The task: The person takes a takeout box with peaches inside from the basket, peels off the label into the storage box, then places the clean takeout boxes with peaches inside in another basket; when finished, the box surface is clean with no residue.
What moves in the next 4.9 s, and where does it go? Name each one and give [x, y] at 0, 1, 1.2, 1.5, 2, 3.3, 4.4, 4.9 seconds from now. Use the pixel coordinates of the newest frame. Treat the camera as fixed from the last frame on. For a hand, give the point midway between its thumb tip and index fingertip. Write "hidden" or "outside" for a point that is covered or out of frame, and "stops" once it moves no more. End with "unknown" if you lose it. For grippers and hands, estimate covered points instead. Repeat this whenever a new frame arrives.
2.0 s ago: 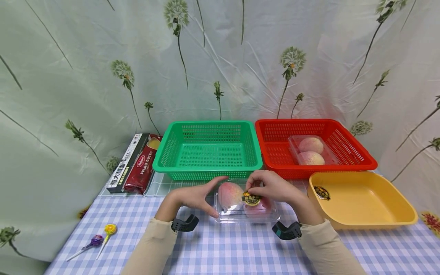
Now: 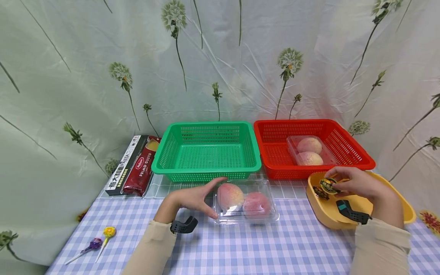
clear plastic takeout box with two peaches: [245, 202] [245, 202] [245, 202] [245, 202] [251, 204] [258, 217] [276, 172] [283, 143]
black and yellow sticker label: [329, 186] [336, 193] stops
left hand: [222, 197] [222, 197] [221, 197] [222, 196] [229, 189] [240, 192] [242, 161] [261, 131]
right hand: [326, 185] [341, 186] [343, 180] [345, 167] [354, 152] stops

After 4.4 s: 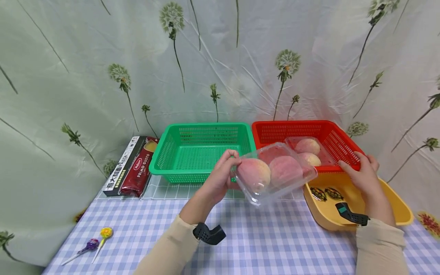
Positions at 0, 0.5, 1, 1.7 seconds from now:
clear plastic takeout box with two peaches: [273, 173] [280, 144] [284, 141] [287, 144]
left hand: [238, 161] [258, 131] [275, 131] [286, 146]

